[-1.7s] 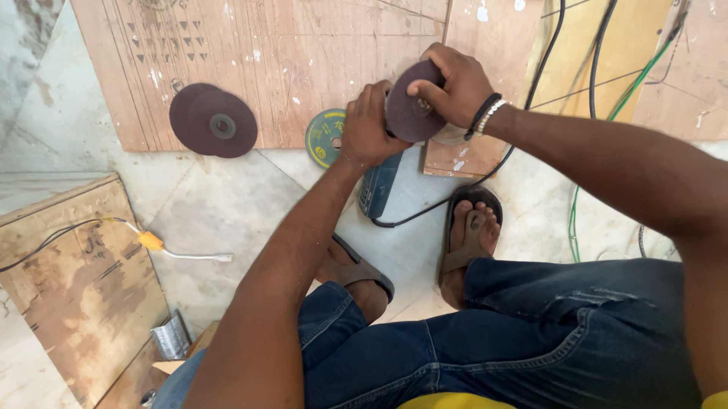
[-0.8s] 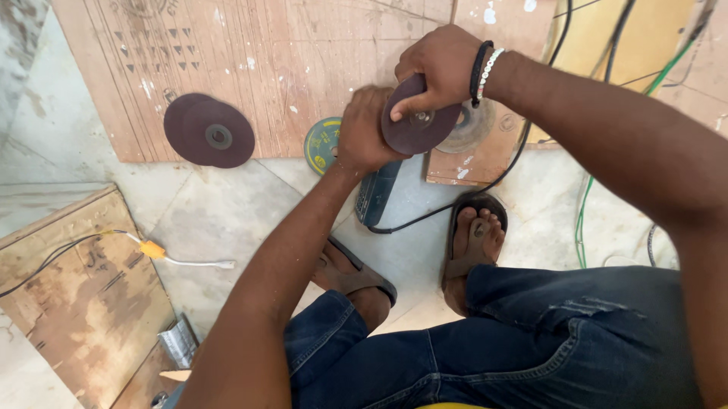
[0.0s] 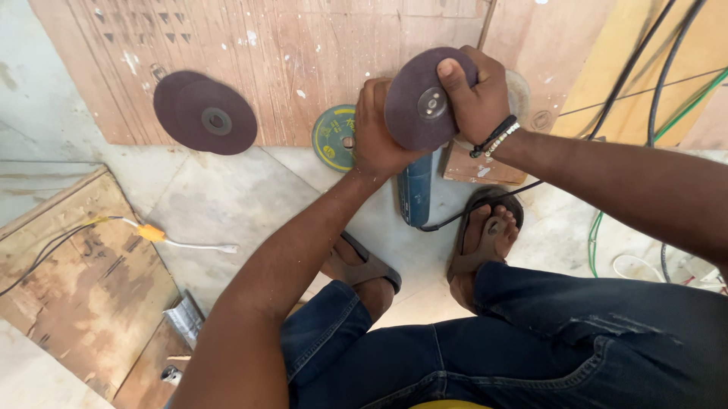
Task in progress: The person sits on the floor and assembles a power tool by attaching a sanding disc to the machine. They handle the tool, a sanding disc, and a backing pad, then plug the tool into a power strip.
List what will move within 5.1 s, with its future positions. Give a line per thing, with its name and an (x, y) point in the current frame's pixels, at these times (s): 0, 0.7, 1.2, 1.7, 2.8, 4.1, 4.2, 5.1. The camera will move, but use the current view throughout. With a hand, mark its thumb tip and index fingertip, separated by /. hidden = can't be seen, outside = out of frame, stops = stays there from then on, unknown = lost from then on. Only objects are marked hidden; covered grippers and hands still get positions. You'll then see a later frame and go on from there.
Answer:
blue angle grinder: (416, 180) (413, 180) (418, 181) (410, 199) (397, 189) (432, 186) (426, 196) (432, 200)
maroon sanding disc: (430, 101) (429, 105) (426, 95) (468, 124) (455, 139) (420, 109) (397, 116) (423, 112)
left hand: (441, 138)/(405, 83) (437, 142)/(404, 83) (442, 138)/(400, 89) (457, 140)/(422, 85) (456, 135)/(427, 89) (457, 131)/(436, 84) (459, 130)/(450, 80) (480, 140)/(468, 92)
right hand: (444, 66)/(450, 82) (410, 85)/(434, 79) (453, 66)/(442, 83) (452, 109)/(448, 64) (450, 144)/(446, 116) (401, 118)/(412, 60) (386, 118)/(386, 42) (408, 117)/(415, 46)

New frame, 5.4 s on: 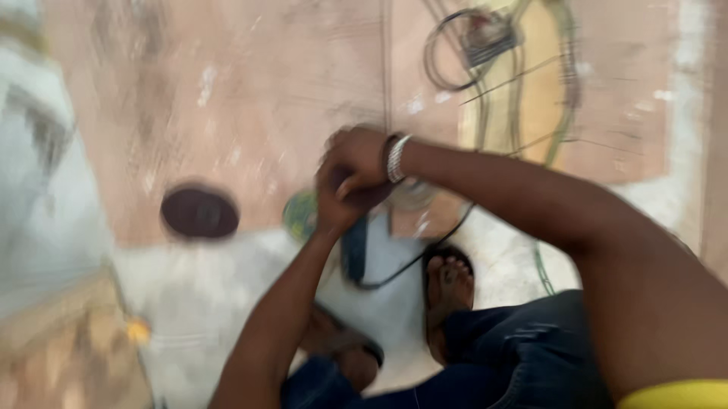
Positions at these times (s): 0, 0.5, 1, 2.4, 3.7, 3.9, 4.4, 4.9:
blue angle grinder: (354, 241) (359, 237) (365, 239) (414, 383) (372, 358) (381, 356) (397, 408) (321, 385)
maroon sanding disc: (357, 187) (353, 169) (371, 176) outside outside (584, 333) (587, 296) outside
orange backing pad: hidden hidden hidden outside (521, 396) (511, 325) (517, 293) outside
left hand: (374, 189)/(349, 161) (374, 189)/(333, 159) (376, 210)/(339, 174) (372, 372)/(450, 231) (327, 307)/(403, 206) (339, 303)/(393, 215) (365, 358)/(391, 268) (237, 347)/(328, 230)
right hand: (341, 197)/(325, 169) (339, 150)/(356, 145) (363, 143)/(375, 152) outside outside/(497, 300) outside/(520, 243) (636, 100)/(515, 227) unknown

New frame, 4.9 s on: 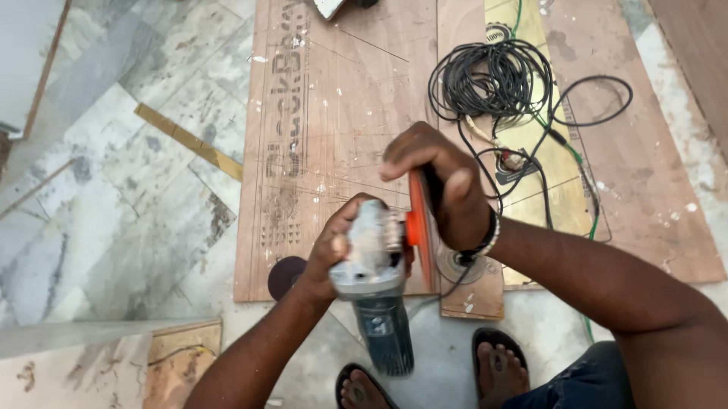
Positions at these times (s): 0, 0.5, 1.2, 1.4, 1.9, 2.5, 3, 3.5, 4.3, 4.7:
blue angle grinder: (375, 290) (398, 309) (401, 279) (405, 269) (399, 277) (331, 241) (350, 227) (356, 220) (401, 260) (411, 262)
maroon sanding disc: (432, 222) (459, 248) (469, 210) (487, 212) (486, 224) (331, 148) (344, 155) (343, 157) (397, 204) (414, 203)
orange backing pad: (419, 227) (449, 245) (445, 212) (459, 215) (459, 230) hidden hidden hidden hidden hidden
left hand: (346, 240)/(387, 217) (369, 260)/(398, 233) (379, 227)/(404, 210) (385, 236)/(408, 216) (384, 249)/(397, 238) (265, 170)/(315, 146) (292, 156)/(334, 144) (313, 159)/(346, 159) (415, 223)/(400, 213) (426, 219)/(400, 205)
right hand: (467, 178)/(403, 185) (476, 196)/(441, 218) (490, 175)/(421, 178) (491, 167)/(448, 202) (460, 160)/(448, 210) (378, 212)/(351, 232) (336, 241)/(340, 234) (338, 227)/(347, 205) (391, 263)/(404, 254) (404, 260)/(419, 250)

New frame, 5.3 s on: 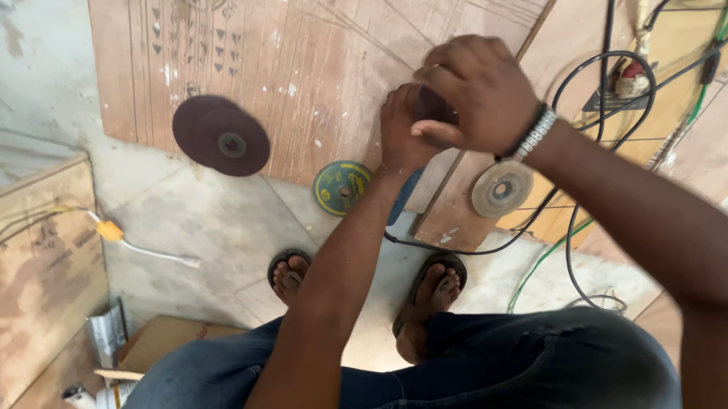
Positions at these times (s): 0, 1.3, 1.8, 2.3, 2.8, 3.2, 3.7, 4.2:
blue angle grinder: (407, 187) hidden (396, 186) hidden hidden hidden (422, 82) hidden
maroon sanding disc: (435, 108) (421, 121) (425, 119) (424, 115) (429, 119) (414, 120) (421, 99) (425, 97)
left hand: (460, 127)/(435, 90) (448, 104)/(407, 86) (439, 99)/(413, 84) (456, 101)/(414, 80) (460, 104)/(412, 81) (448, 101)/(415, 82) (449, 97)/(407, 76) (454, 112)/(414, 84)
right hand: (422, 133)/(431, 85) (392, 101)/(404, 90) (402, 89)/(418, 82) (406, 68)/(418, 67) (394, 90)/(413, 77) (398, 104)/(394, 84) (415, 40)/(436, 58) (447, 35)/(449, 56)

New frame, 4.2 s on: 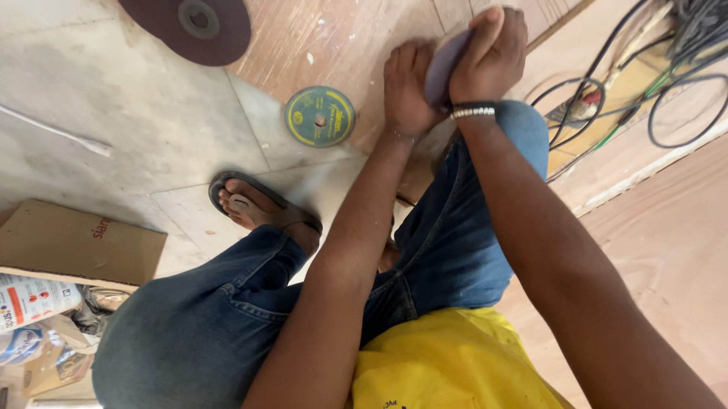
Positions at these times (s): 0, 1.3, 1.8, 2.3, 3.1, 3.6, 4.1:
blue angle grinder: hidden (411, 146) (410, 152) (408, 153) (449, 141) outside outside
maroon sanding disc: (445, 68) (453, 65) (456, 70) (457, 68) (452, 36) outside outside
left hand: (458, 89)/(435, 45) (462, 96)/(434, 58) (460, 95)/(433, 57) (456, 87)/(433, 58) (459, 201)/(455, 159) outside outside
right hand: (497, 17)/(481, 33) (493, 33)/(486, 30) (492, 41)/(508, 20) (455, 72)/(499, 42) (492, 117)/(444, 111) outside outside

